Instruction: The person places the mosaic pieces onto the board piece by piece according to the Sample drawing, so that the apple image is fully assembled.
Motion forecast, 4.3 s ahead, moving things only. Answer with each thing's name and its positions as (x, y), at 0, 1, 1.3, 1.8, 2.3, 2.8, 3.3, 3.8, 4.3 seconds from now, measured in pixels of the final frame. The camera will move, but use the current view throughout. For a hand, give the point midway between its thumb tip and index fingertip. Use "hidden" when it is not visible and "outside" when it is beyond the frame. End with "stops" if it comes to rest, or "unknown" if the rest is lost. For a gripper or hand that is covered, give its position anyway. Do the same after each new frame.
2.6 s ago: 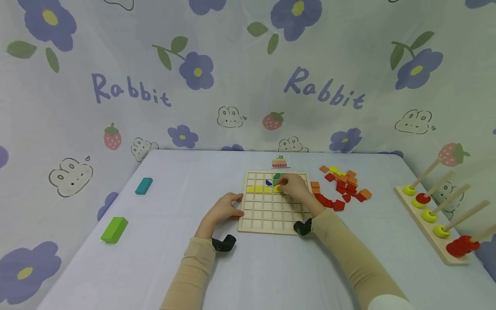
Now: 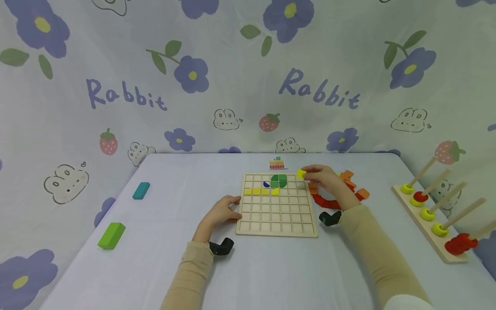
yellow square tile: (301, 174) (284, 192) stops
yellow quarter-circle tile: (337, 175) (337, 175) (338, 176) (338, 177) (313, 177) (295, 190) stops
right hand: (300, 173) (289, 182) (325, 171) (337, 178) (311, 175) (290, 188) (288, 191) (310, 180) (333, 179)

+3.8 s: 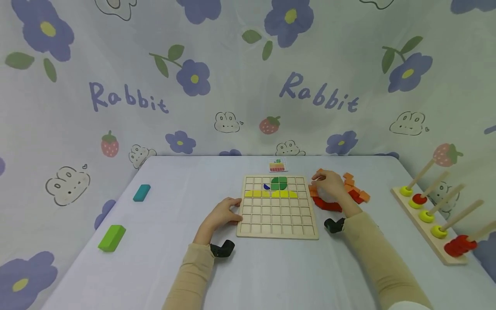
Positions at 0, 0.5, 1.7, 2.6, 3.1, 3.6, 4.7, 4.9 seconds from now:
orange square tile: (364, 195) (364, 195) (364, 195) (364, 195) (365, 195) (366, 192) (297, 206) (296, 209)
right hand: (310, 182) (333, 181) (295, 196) (310, 187) (362, 190) (362, 190) (294, 205) (293, 209)

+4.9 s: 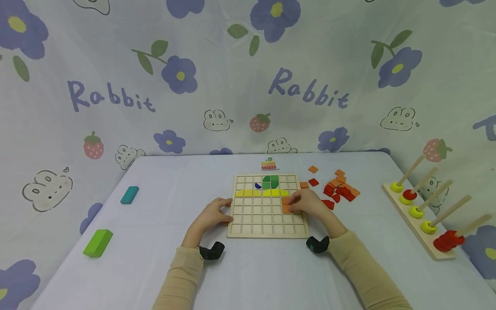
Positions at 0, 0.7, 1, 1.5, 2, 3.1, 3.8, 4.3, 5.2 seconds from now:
orange square tile: (355, 192) (355, 192) (356, 192) (354, 185) (320, 178) (276, 200) stops
orange square tile: (305, 185) (305, 185) (305, 185) (305, 185) (305, 185) (305, 185) (305, 185) (304, 185) (281, 197)
right hand: (284, 208) (345, 182) (354, 191) (351, 185) (319, 175) (273, 200) (298, 181) (303, 185) (278, 195)

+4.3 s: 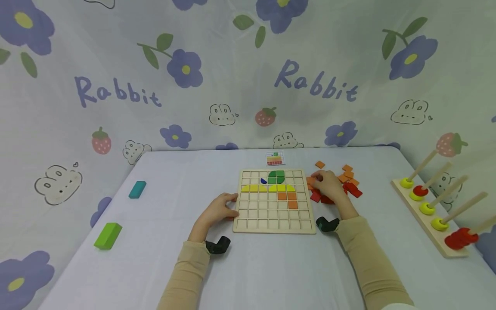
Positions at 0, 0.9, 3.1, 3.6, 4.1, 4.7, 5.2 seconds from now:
orange square tile: (311, 181) (287, 193) (283, 204) stops
orange square tile: (349, 174) (349, 174) (338, 170) (276, 189) (272, 195) stops
right hand: (309, 181) (284, 191) (337, 168) (274, 187) (269, 194) (308, 173) (309, 186)

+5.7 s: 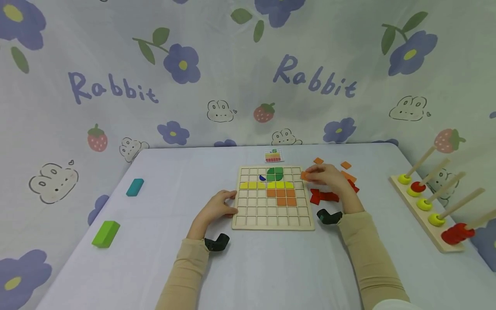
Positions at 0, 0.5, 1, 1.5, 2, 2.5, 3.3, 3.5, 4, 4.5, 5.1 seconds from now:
orange square tile: (305, 176) (275, 197) (272, 200) stops
orange square tile: hidden (351, 178) (351, 178) (351, 178) (351, 178) (351, 178) (351, 178) (350, 178) (349, 177) (341, 169) (274, 187)
right hand: (303, 174) (273, 193) (269, 200) unknown

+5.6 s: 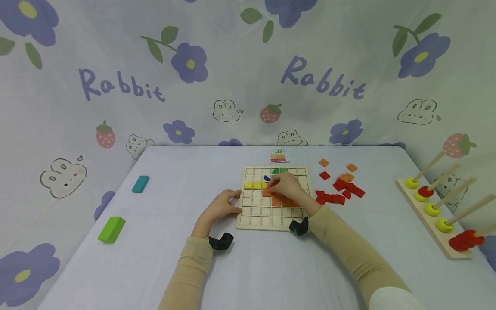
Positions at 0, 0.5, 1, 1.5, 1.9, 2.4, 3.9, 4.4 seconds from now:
orange square tile: (347, 177) (347, 177) (347, 176) (348, 176) (349, 173) (312, 167) (266, 202) (266, 202)
right hand: (263, 190) (264, 192) (317, 171) (343, 177) (342, 174) (310, 166) (299, 174) (347, 176)

